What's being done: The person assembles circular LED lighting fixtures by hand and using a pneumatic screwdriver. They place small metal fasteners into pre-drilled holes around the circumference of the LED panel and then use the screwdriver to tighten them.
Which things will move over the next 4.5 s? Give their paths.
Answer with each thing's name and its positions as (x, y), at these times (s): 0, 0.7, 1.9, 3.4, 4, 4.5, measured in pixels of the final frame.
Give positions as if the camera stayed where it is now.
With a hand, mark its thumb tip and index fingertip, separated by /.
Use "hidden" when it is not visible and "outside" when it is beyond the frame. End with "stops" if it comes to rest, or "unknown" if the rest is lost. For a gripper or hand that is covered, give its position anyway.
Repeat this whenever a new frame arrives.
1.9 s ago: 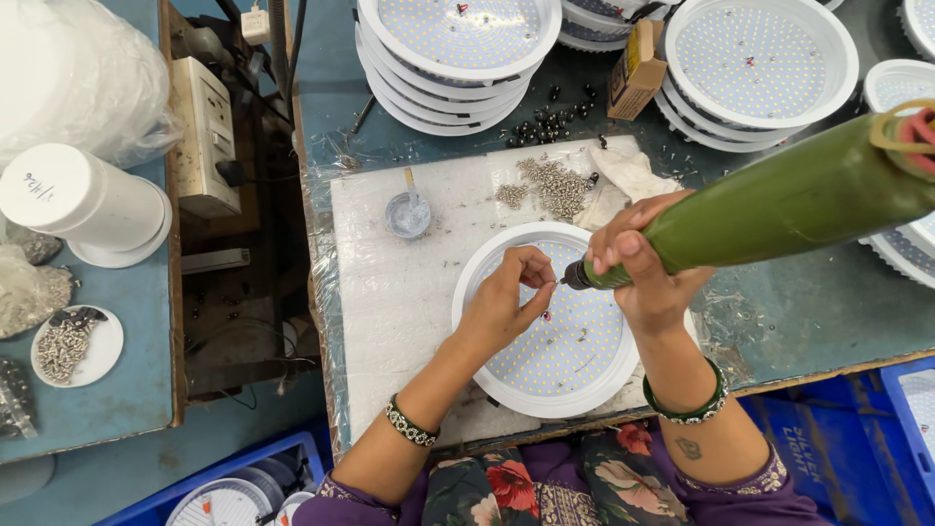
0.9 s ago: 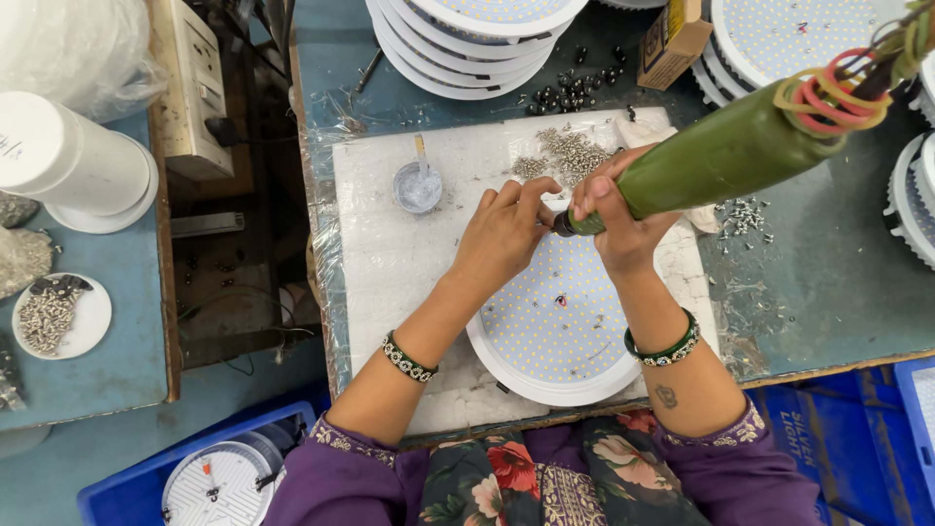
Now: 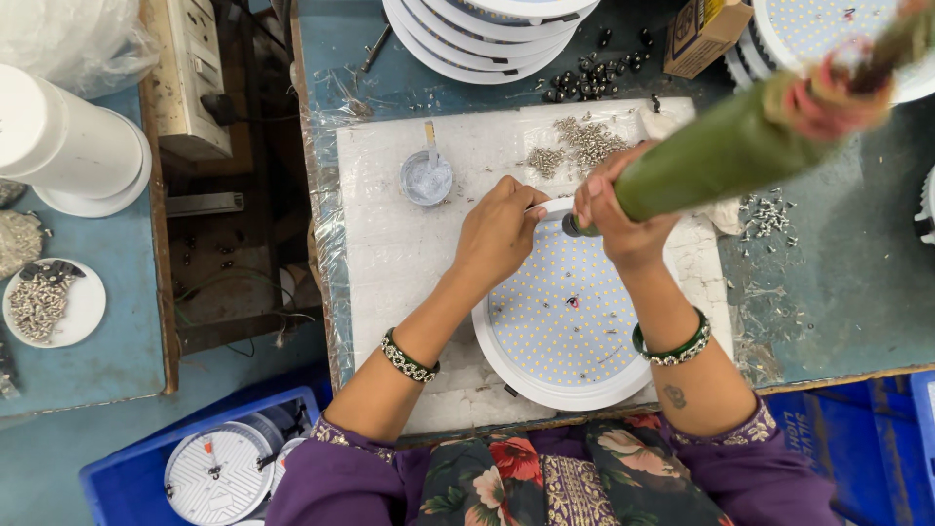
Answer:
green powered screwdriver: (709, 158) outside outside outside (918, 304) (807, 296)
round white LED fixture: (570, 305) (589, 308) (570, 304) stops
small silver screw: hidden hidden hidden (634, 317) (629, 317) (603, 306)
left hand: (541, 211)/(543, 206) (580, 223)/(577, 198) (674, 197)/(675, 196) (627, 321)/(627, 277) (625, 317)/(628, 274) (605, 309)/(614, 265)
right hand: (593, 178)/(614, 174) (871, 249)/(892, 256) outside (742, 297)/(765, 285) (726, 302)/(751, 290) (672, 287)/(698, 282)

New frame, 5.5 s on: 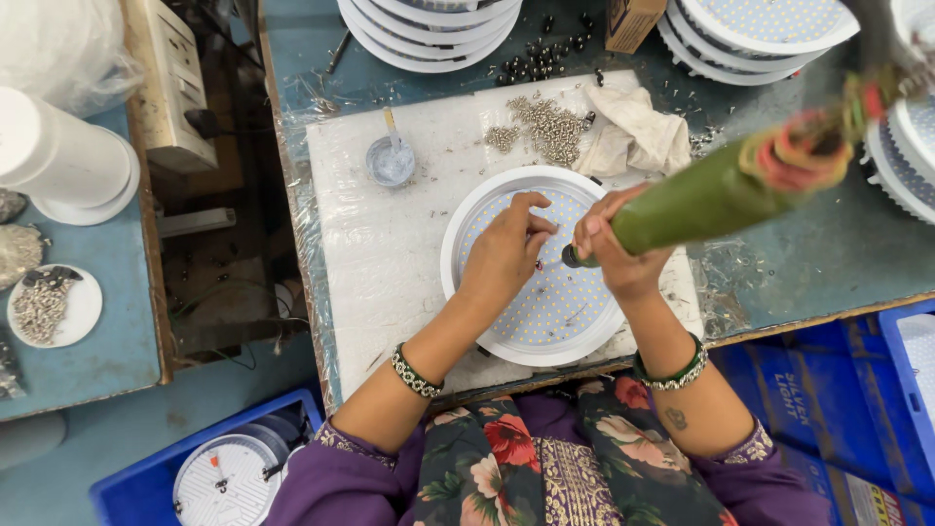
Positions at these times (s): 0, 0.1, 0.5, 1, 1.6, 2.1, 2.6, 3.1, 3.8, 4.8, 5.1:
green powered screwdriver: (698, 203) (711, 185) (830, 184) (827, 201) (857, 196) (866, 198) (781, 213) (773, 210) (759, 237) (838, 200) (827, 207)
left hand: (547, 235)/(544, 202) (546, 230)/(542, 207) (536, 250)/(545, 240) (537, 257)/(546, 254) (604, 267)/(599, 255) (611, 262)/(607, 221) (611, 250)/(625, 207) (611, 249)/(624, 209) (604, 228)/(605, 196) (503, 262)/(502, 245) (509, 279)/(507, 263)
right hand: (588, 216)/(607, 211) (600, 211)/(623, 205) (685, 208)/(709, 202) (685, 224)/(704, 216) (690, 218)/(717, 206) (693, 217)/(720, 206) (666, 211)/(690, 204) (660, 209)/(684, 203) (648, 228)/(677, 218) (705, 223)/(726, 221) (699, 231)/(724, 225)

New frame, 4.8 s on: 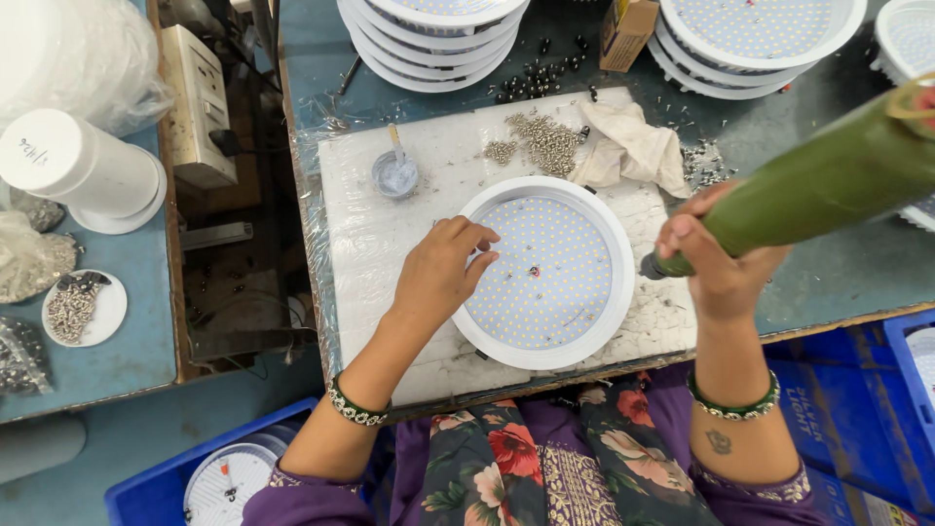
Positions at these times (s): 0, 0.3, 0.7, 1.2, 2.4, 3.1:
green powered screwdriver: (804, 190) (792, 196) (674, 209) (638, 218) (606, 235) (598, 240)
left hand: (492, 259)/(491, 242) (499, 276)/(497, 260) (484, 234)/(468, 207) (471, 221)/(462, 213) stops
right hand: (680, 216)/(701, 213) (673, 223)/(697, 217) (554, 236)/(577, 226) (550, 234)/(566, 221) (548, 222)/(569, 221) (532, 221)/(558, 223)

